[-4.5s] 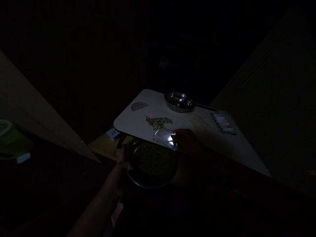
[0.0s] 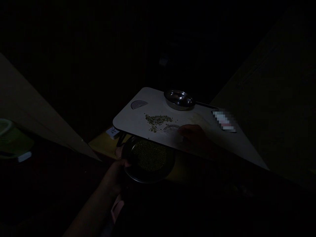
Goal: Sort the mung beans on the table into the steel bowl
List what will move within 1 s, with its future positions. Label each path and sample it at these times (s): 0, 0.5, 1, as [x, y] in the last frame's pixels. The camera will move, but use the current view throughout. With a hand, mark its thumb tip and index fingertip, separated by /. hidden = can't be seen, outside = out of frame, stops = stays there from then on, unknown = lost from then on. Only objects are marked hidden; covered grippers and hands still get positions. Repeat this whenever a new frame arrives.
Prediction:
small shiny steel lid: [173, 132] [166, 134] [166, 135]
right hand: [180, 131]/[182, 137] [173, 133]/[177, 139] [173, 134]/[176, 139]

